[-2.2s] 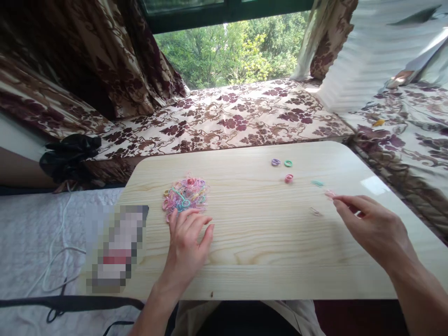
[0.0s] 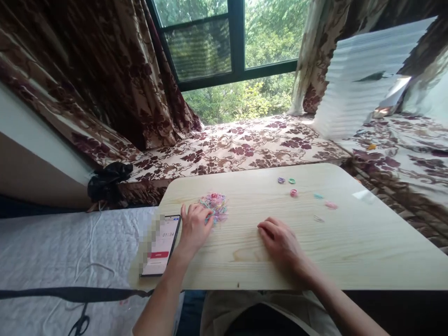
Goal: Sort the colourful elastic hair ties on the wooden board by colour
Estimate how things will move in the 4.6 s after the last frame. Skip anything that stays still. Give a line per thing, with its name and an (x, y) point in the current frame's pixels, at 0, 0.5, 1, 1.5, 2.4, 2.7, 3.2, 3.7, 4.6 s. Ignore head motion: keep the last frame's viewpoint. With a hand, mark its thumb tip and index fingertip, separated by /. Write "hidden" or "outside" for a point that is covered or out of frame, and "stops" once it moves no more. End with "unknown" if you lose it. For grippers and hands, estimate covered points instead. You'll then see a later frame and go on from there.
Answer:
green hair tie: hidden hidden hidden hidden hidden hidden (240, 221) (251, 223) (296, 182)
left hand: (211, 216)/(213, 216) (208, 216)/(211, 216) (209, 215)/(212, 214) (209, 213)/(210, 215) (206, 216)/(213, 212) (205, 216)/(213, 210) (237, 225)/(240, 227) (248, 228)/(252, 231) (227, 223)/(231, 221)
right hand: (262, 227)/(258, 231) (259, 229)/(257, 230) (259, 228)/(257, 230) (259, 229)/(257, 231) (260, 229)/(258, 230) (259, 229)/(257, 230) (254, 225)/(251, 231) (252, 223)/(253, 231) (297, 181)/(296, 184)

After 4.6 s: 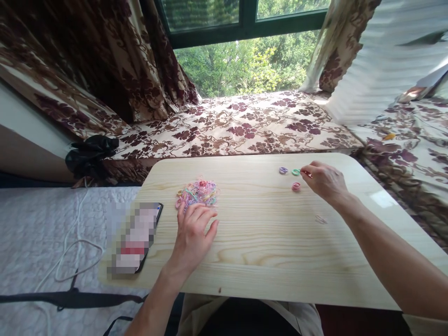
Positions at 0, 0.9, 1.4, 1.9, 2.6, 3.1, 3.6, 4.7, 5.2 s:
thin pink elastic band: hidden hidden hidden hidden (207, 222) (213, 226) (234, 230) (344, 207) hidden
left hand: (214, 218)/(218, 216) (187, 205)/(189, 205) (188, 202)/(191, 202) (196, 217)/(198, 215) (204, 221)/(206, 224) (208, 222)/(210, 228) (230, 230)/(232, 236) (224, 226)/(226, 224) (221, 224)/(224, 222)
right hand: (302, 171)/(300, 174) (256, 212)/(253, 213) (249, 213)/(247, 213) (249, 213)/(247, 214) (250, 214)/(247, 214) (249, 218)/(244, 220) (242, 230)/(238, 233) (351, 207)/(348, 210) (352, 209)/(348, 209)

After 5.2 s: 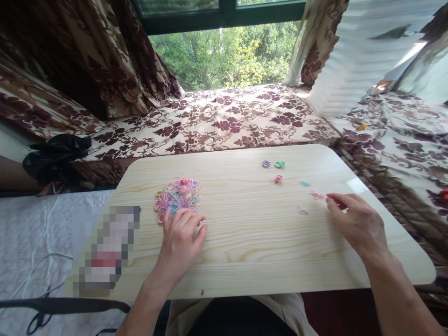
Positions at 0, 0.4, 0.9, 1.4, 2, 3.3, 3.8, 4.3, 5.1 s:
thin pale lilac elastic band: hidden hidden hidden hidden hidden (179, 226) (178, 229) (178, 230) (193, 235)
left hand: (203, 223)/(206, 221) (190, 221)/(194, 219) (168, 225)/(172, 225) (174, 228)/(177, 229) (172, 226)/(174, 230) (171, 233)/(180, 225) (173, 232)/(173, 236) (170, 235)/(172, 236) (187, 237)/(191, 243)
right hand: (328, 198)/(325, 197) (257, 221)/(253, 220) (234, 227)/(232, 227) (234, 229)/(232, 227) stops

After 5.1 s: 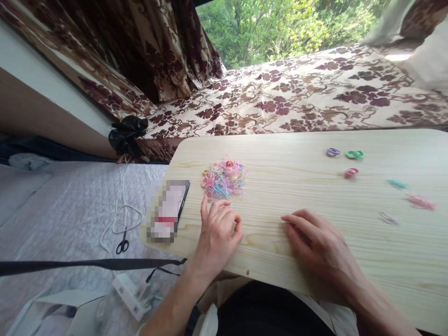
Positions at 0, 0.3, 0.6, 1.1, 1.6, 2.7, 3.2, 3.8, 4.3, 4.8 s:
thin pale lilac elastic band: (242, 218) (266, 230) (281, 235) (327, 240) (404, 227) (439, 211) (372, 220) (432, 213) (429, 213) (395, 221)
left hand: (235, 219)/(240, 225) (261, 229)/(264, 237) (270, 232)/(274, 242) (260, 223)/(265, 223) (261, 223)/(266, 222) (260, 225)/(264, 222) (250, 215)/(253, 214) (243, 215)/(245, 213) (244, 214)/(245, 212) (237, 212)/(239, 211)
right hand: (288, 224)/(282, 220) (284, 236)/(277, 229) (291, 236)/(283, 237) (337, 242)/(329, 243) (422, 234)/(412, 233) outside/(445, 216) (382, 226)/(371, 222) (446, 215)/(447, 216) (442, 217)/(437, 222) (411, 228)/(401, 229)

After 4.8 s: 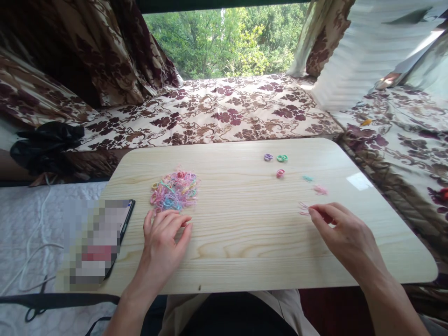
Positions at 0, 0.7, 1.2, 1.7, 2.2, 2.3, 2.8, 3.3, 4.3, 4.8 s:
thin pale lilac elastic band: (305, 207) (303, 214) (308, 210) (307, 210) (310, 214) (310, 213) (316, 208) (314, 203) hidden hidden
left hand: (189, 223)/(192, 221) (182, 224)/(185, 221) (191, 222)/(193, 221) (227, 212)/(229, 210) (236, 206)/(237, 206) (237, 206)/(238, 206) (236, 205)/(237, 204) (234, 205)/(236, 204) (176, 227)/(176, 229) (163, 227)/(169, 223)
right hand: (312, 210)/(309, 213) (307, 223)/(302, 216) (316, 213)/(313, 211) (316, 218)/(307, 209) (322, 217)/(316, 212) (321, 214)/(316, 212) (322, 212)/(319, 213) (323, 215)/(320, 212) (248, 220)/(249, 218) (248, 220)/(249, 217)

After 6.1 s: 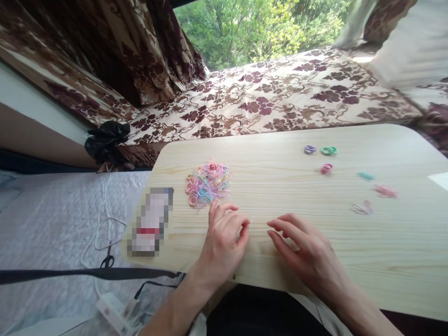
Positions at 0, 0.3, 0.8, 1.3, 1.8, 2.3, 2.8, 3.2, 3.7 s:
thin pinkish-purple elastic band: (250, 223) (259, 227) (283, 227) (393, 202) (394, 195) (374, 209) (370, 211) stops
left hand: (243, 222)/(251, 226) (252, 227)/(260, 232) (256, 223)/(263, 225) (247, 223)/(253, 223) (233, 221)/(238, 217) (259, 209)/(264, 206) (230, 207)/(232, 202) (206, 204)/(210, 203) (213, 209)/(215, 213)
right hand: (273, 230)/(268, 227) (273, 232)/(266, 221) (290, 229)/(284, 229) (407, 204)/(402, 203) (412, 196)/(403, 199) (395, 215)/(378, 210) (393, 213)/(371, 206) (310, 216)/(298, 213) (286, 218)/(279, 217)

